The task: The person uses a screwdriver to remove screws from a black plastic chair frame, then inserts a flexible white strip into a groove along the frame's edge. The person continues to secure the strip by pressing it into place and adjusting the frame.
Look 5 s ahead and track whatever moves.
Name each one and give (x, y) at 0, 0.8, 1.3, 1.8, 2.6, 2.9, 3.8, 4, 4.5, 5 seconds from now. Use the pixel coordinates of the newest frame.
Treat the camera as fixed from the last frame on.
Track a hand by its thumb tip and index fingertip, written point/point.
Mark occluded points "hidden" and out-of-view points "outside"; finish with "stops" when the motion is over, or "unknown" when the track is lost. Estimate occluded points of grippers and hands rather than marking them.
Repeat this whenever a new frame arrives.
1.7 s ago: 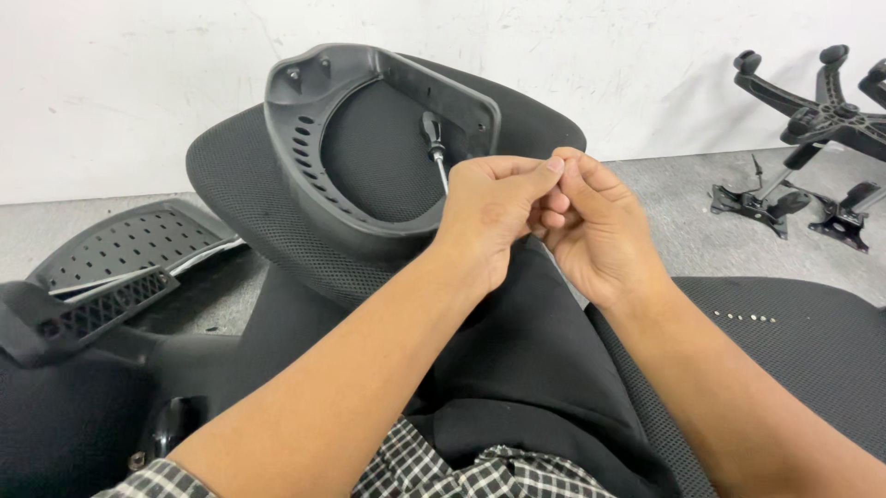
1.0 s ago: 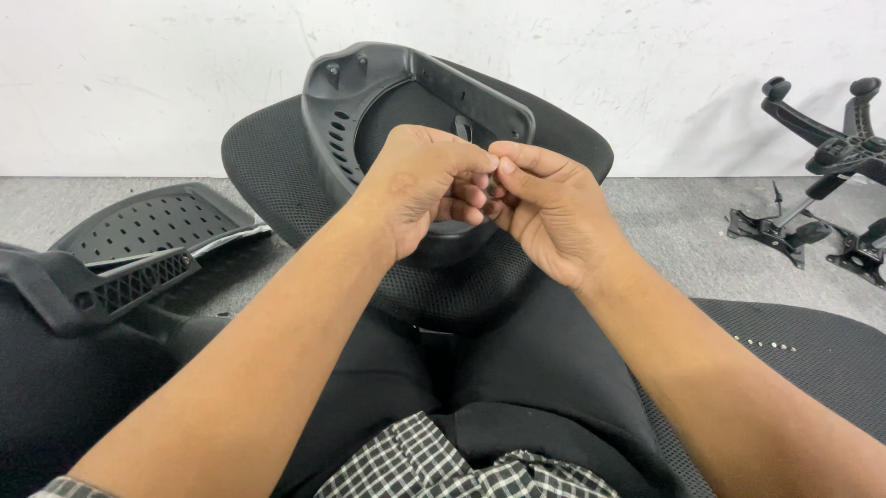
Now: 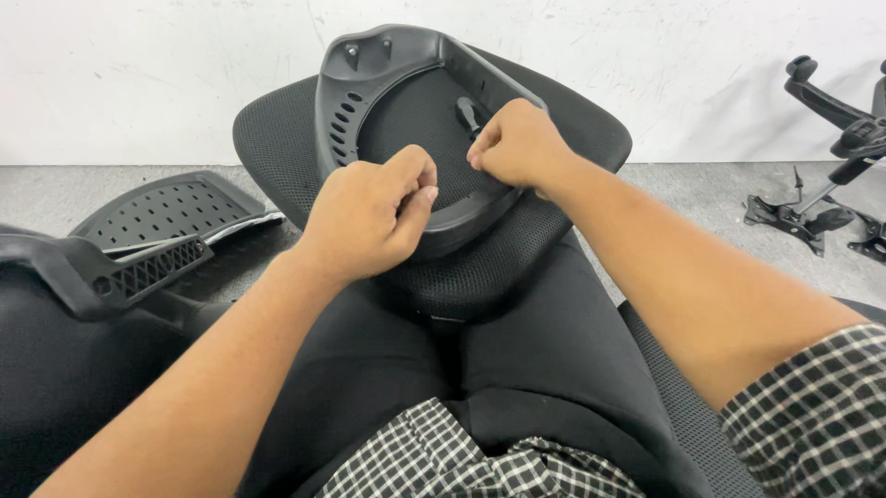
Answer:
black-handled screwdriver: (473, 129) (427, 137) (436, 109) (445, 77) (517, 29) (515, 33) (506, 46) stops
black plastic armrest frame: (339, 125) (316, 95) (312, 104) (318, 98) (328, 96) stops
black mesh chair seat: (448, 190) (436, 232) (440, 226) stops
left hand: (430, 193)/(423, 189) (347, 171)/(337, 175) (412, 180)/(391, 171) (386, 162)/(373, 157) (401, 102)/(416, 115) (393, 104)/(406, 111) (398, 114)/(407, 116) stops
right hand: (480, 162)/(476, 161) (464, 154)/(439, 144) (458, 143)/(450, 100) (453, 132)/(443, 107) (474, 52)/(470, 66) (479, 34)/(476, 44) (466, 48)/(462, 70) (462, 51)/(458, 73) (464, 53)/(463, 76) (463, 53)/(461, 69)

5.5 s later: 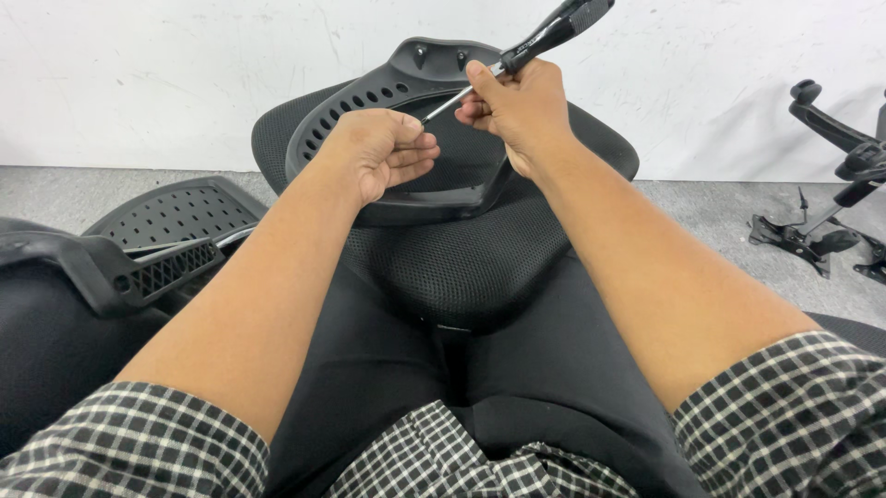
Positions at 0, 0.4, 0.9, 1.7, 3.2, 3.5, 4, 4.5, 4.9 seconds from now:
black-handled screwdriver: (515, 58) (510, 59) (529, 63) (512, 78) (507, 84) (498, 88) (497, 93) (493, 98) (496, 102)
small metal screw: (421, 123) (420, 128) (443, 137) (468, 183) (470, 186) stops
left hand: (415, 121)/(422, 126) (412, 127)/(419, 134) (417, 133)/(423, 142) (464, 211)/(445, 190) (473, 212)/(458, 186) (474, 213)/(461, 185) (472, 212)/(460, 183) (477, 223)/(460, 186) (480, 223)/(459, 185)
right hand: (473, 66)/(476, 86) (538, 21)/(481, 63) (538, 30)/(511, 58) (503, 57)/(493, 84) (493, 62)/(498, 57) (518, 40)/outside (509, 35)/outside (492, 37)/outside (510, 32)/outside

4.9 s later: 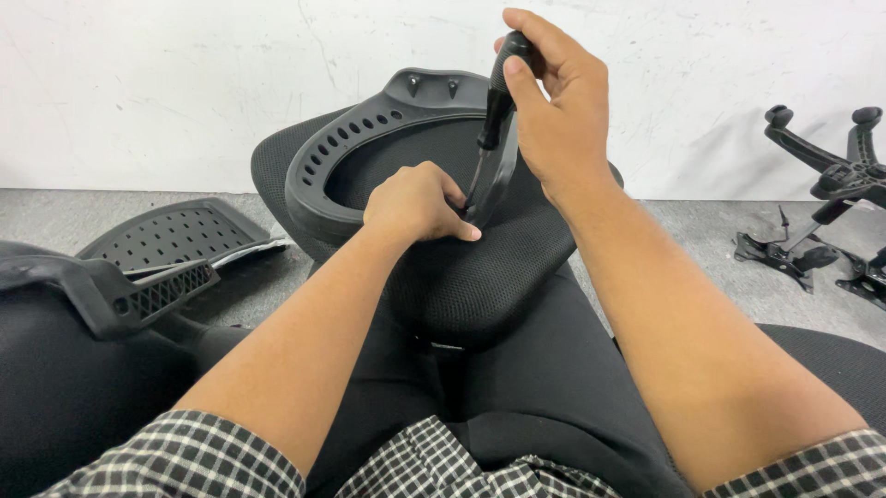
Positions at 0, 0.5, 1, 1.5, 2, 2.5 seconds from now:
right hand: (504, 64)/(505, 10) (502, 66)/(509, 17) (519, 52)/(520, 1) (527, 66)/(524, 19) (514, 71)/(511, 20) (523, 72)/(525, 29)

